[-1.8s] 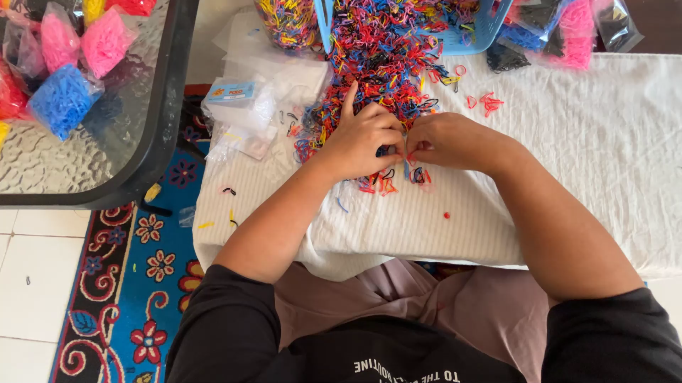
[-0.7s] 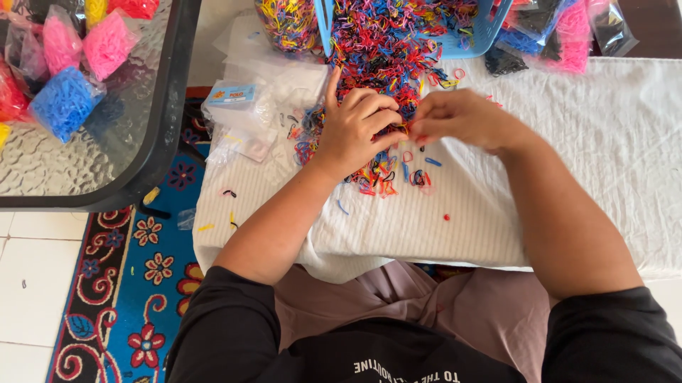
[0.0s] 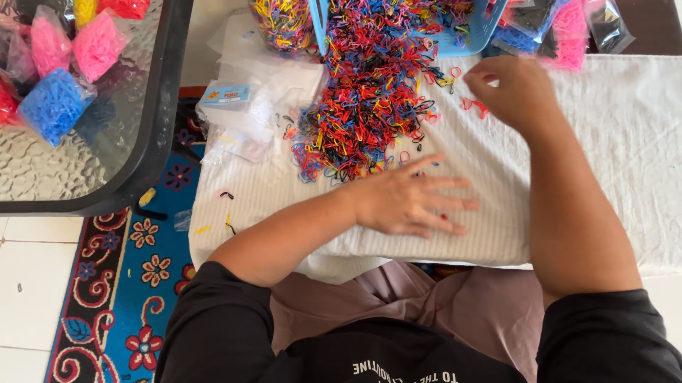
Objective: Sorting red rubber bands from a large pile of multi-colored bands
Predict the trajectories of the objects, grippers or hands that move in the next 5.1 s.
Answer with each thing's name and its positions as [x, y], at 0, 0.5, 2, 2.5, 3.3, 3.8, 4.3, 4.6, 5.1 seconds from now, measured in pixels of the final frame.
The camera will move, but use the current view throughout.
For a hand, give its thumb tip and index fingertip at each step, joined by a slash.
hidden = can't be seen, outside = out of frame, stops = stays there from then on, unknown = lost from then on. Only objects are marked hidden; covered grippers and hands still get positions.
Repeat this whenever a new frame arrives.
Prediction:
left hand: [431, 239]/[460, 235] [409, 146]/[423, 145] [385, 110]/[387, 104] [370, 98]/[376, 92] [382, 107]/[381, 110] [395, 124]/[387, 113] [394, 141]/[396, 123] [395, 134]/[392, 134] [391, 121]/[383, 122]
right hand: [473, 78]/[470, 83] [436, 94]/[435, 95] [390, 118]/[394, 110] [382, 151]/[382, 137] [400, 113]/[393, 111] [401, 113]/[394, 107] [413, 99]/[413, 100] [409, 117]/[399, 117] [397, 124]/[397, 113]

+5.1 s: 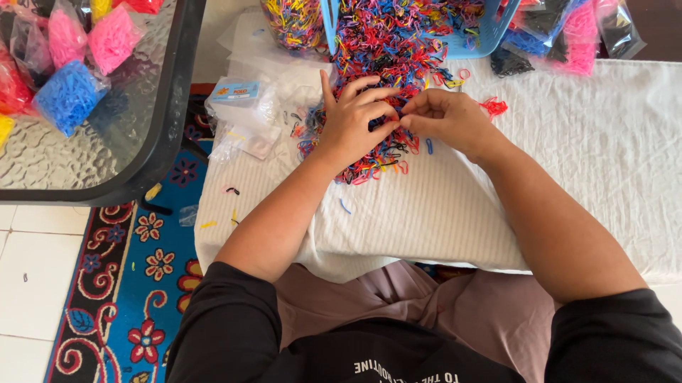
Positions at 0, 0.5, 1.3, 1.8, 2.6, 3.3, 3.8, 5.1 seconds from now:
small bunch of red rubber bands: hidden [417, 114] [424, 129] [419, 133] [477, 100] [496, 108] [496, 108] hidden
left hand: [399, 121]/[391, 122] [397, 114]/[393, 116] [406, 139]/[405, 121] [407, 126]/[398, 127] [388, 119]/[394, 119] [385, 111]/[384, 112] [394, 128]/[396, 123] [403, 121]/[403, 111]
right hand: [405, 124]/[405, 113] [415, 115]/[407, 110] [413, 141]/[416, 132] [416, 114]/[405, 122] [459, 104]/[468, 99] [410, 120]/[418, 112] [402, 127]/[408, 119] [411, 124]/[410, 119]

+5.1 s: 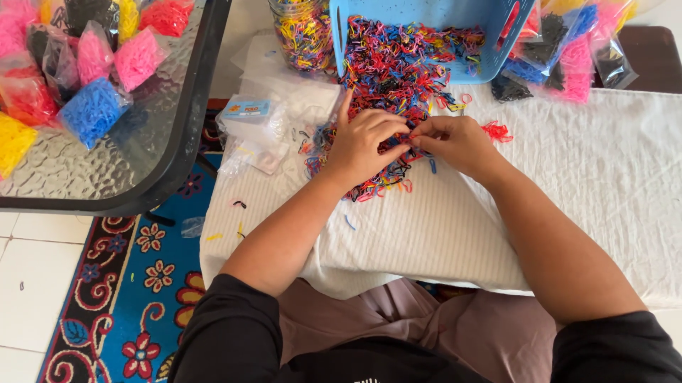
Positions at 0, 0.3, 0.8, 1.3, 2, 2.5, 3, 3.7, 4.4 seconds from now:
small bunch of red rubber bands: [413, 139] [414, 135] [410, 137] [412, 135] [410, 136] [491, 127] hidden hidden hidden
left hand: [408, 142]/[408, 133] [407, 139]/[406, 129] [416, 146]/[409, 125] [408, 136]/[411, 128] [407, 138]/[412, 129] [403, 133]/[395, 136] [400, 128]/[399, 130] [397, 128]/[393, 133] [394, 126]/[391, 130]
right hand: [416, 145]/[414, 140] [413, 139]/[408, 135] [415, 136]/[411, 129] [409, 140]/[406, 134] [410, 140]/[407, 136] [496, 117]/[492, 120] [470, 135]/[471, 130] [516, 145]/[513, 153] [510, 140]/[507, 142]

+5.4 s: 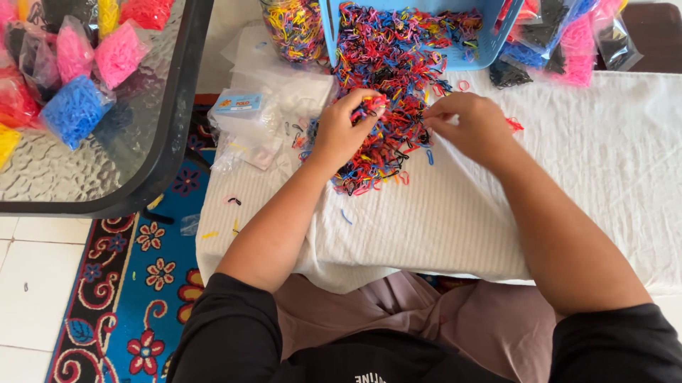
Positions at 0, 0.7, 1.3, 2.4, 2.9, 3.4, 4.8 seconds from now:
clump of multicolored rubber bands: [371, 107] [388, 125] stops
left hand: [382, 108]/[382, 93] [398, 131]/[401, 112] [395, 124]/[401, 104] [391, 135]/[404, 80] [383, 133]/[404, 86] [380, 137]/[399, 88] [389, 135]/[405, 82]
right hand: [430, 122]/[429, 114] [403, 125]/[402, 116] [413, 110]/[415, 105] [413, 116]/[414, 109] [428, 112]/[426, 102] [496, 109]/[489, 113] [409, 124]/[410, 108]

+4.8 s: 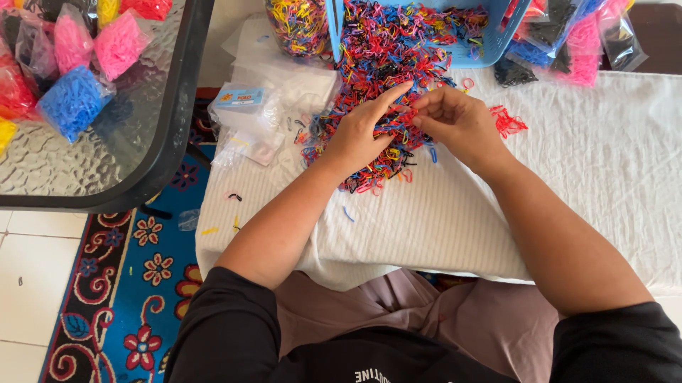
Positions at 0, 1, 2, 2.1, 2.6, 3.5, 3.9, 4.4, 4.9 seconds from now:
left hand: [392, 133]/[410, 80] [391, 130]/[410, 77] [388, 125]/[409, 84] [389, 119]/[407, 84] [380, 113]/[398, 100] [385, 107]/[398, 95] [407, 136]/[407, 101] [396, 118]/[400, 110] [394, 116]/[401, 105]
right hand: [413, 122]/[415, 106] [410, 118]/[412, 107] [419, 114]/[421, 102] [420, 113]/[421, 102] [503, 98]/[490, 98] [487, 109]/[485, 110] [423, 134]/[429, 120] [430, 120]/[421, 110] [409, 126]/[409, 109]

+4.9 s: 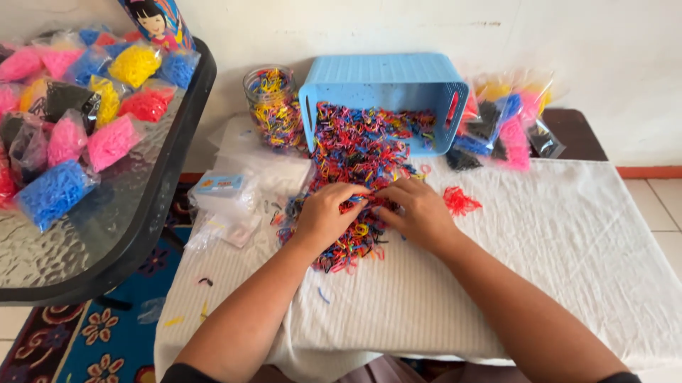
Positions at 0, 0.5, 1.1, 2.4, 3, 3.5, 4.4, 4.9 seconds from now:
right hand: [378, 210]/[376, 195] [373, 208]/[369, 190] [385, 197]/[382, 191] [382, 199]/[379, 194] [396, 205]/[371, 193] [394, 200]/[376, 187] [378, 199]/[376, 192] [442, 187]/[446, 184]

